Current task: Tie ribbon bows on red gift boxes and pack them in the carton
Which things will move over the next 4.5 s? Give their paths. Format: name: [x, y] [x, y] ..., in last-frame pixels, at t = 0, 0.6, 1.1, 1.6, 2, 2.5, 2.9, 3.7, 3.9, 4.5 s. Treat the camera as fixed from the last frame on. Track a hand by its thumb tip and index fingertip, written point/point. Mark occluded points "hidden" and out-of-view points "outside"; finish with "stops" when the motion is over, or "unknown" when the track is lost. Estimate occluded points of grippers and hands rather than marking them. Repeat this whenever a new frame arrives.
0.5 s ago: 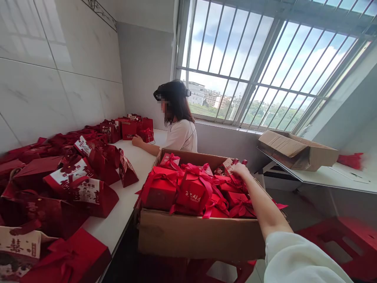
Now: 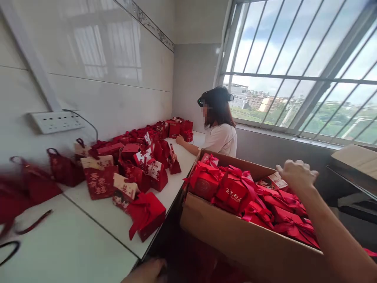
right hand: [275, 166]/[279, 169] outside unknown

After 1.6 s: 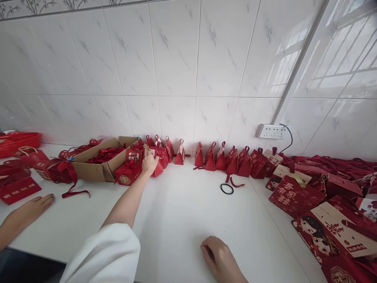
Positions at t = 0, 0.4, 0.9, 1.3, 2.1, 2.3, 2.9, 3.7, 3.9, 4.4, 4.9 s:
windowed wedding gift box with gold strap: [156, 162] [181, 168] [227, 198] [222, 192] [235, 191] stops
left hand: [157, 156]/[152, 152] [165, 159]/[169, 158] [215, 165]/[215, 168] [224, 176]/[220, 182] [228, 174]/[222, 185] [230, 176]/[221, 187] [231, 178]/[223, 187] [230, 176]/[225, 185] [229, 174]/[229, 180] [228, 175]/[229, 183] [232, 172]/[233, 181]
right hand: [205, 245]/[203, 253] [214, 206]/[211, 205] [234, 171]/[235, 181] [234, 168]/[234, 172] [237, 176]/[236, 169] [238, 179]/[232, 174] [244, 176]/[232, 172] [237, 175]/[237, 184] [236, 175]/[237, 183] [237, 178]/[240, 184] [237, 177]/[244, 187]

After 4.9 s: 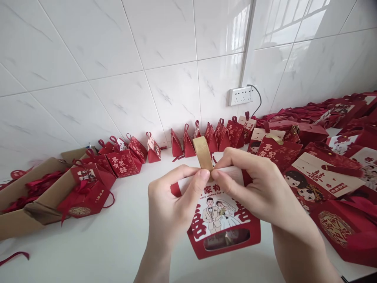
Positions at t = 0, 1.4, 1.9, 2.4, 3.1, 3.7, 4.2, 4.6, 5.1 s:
windowed wedding gift box with gold strap: [217, 211] [211, 173] [205, 171] [187, 177] [216, 169] [208, 167] [200, 165] stops
left hand: [205, 168]/[210, 179] [180, 150]/[182, 141] [189, 150]/[187, 172] [174, 163]/[164, 140] [211, 189]/[163, 135] [194, 177]/[162, 140] [175, 160]/[160, 146] [180, 163]/[159, 141] [192, 168]/[161, 143]

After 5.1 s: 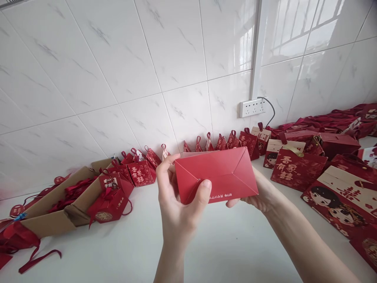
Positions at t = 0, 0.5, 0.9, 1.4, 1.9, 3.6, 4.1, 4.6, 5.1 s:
windowed wedding gift box with gold strap: [216, 176] [214, 177] [213, 177] [254, 214] hidden hidden hidden hidden hidden
red gift box with ribbon bow: [367, 249] [367, 249] [367, 249] [367, 249] [367, 249] [367, 249] [367, 249] [367, 249] outside
left hand: [207, 179]/[181, 156] [182, 170]/[179, 156] [180, 171]/[179, 156] [229, 219]/[220, 184] unknown
right hand: [224, 158]/[206, 158] [224, 165]/[206, 161] [226, 155]/[207, 158] [292, 246]/[328, 156] unknown

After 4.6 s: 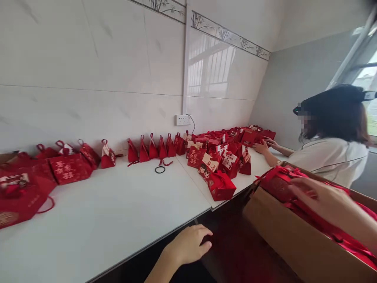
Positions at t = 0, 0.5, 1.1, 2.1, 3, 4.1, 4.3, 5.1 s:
red gift box with ribbon bow: [221, 186] [220, 187] [153, 175] [157, 181] [155, 179] [157, 180] [156, 181] [160, 185]
left hand: [209, 244]/[215, 236] [174, 239]/[181, 231] [147, 173]/[145, 167] [149, 178]/[146, 183] [145, 178]/[145, 182] [107, 177]/[107, 182] [105, 176]/[106, 182] [158, 187]/[144, 172]
right hand: [268, 195]/[269, 194] [214, 191]/[230, 179] [160, 183]/[154, 165] [161, 176]/[165, 174] [162, 172]/[170, 181] [192, 155]/[195, 164] [193, 155]/[196, 165] [170, 170]/[168, 168]

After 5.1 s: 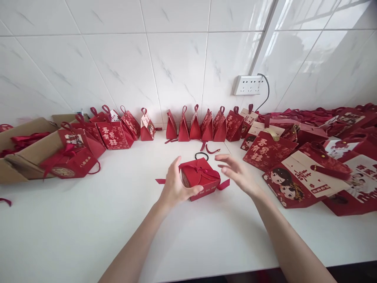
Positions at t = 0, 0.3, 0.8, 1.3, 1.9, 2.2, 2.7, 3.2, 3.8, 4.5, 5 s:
red gift box with ribbon bow: [199, 178] [202, 180] [200, 182] [208, 194] [211, 211] [207, 233] [206, 240] [205, 249] [205, 255] stops
left hand: [198, 185]/[180, 157] [203, 194]/[193, 162] [196, 187]/[190, 162] [195, 188]/[187, 189] [188, 201]/[173, 209] [176, 216]/[162, 228] [172, 227]/[163, 243] [189, 237]/[188, 236] [198, 245]/[198, 252] [204, 207]/[200, 209] [202, 230]/[206, 240]
right hand: [221, 166]/[217, 160] [205, 193]/[204, 159] [209, 185]/[205, 169] [214, 173]/[217, 177] [226, 201]/[232, 218] [223, 218]/[233, 236] [228, 226]/[238, 245] [203, 228]/[201, 240] [206, 221]/[203, 221] [203, 228]/[198, 235] [208, 221]/[204, 225]

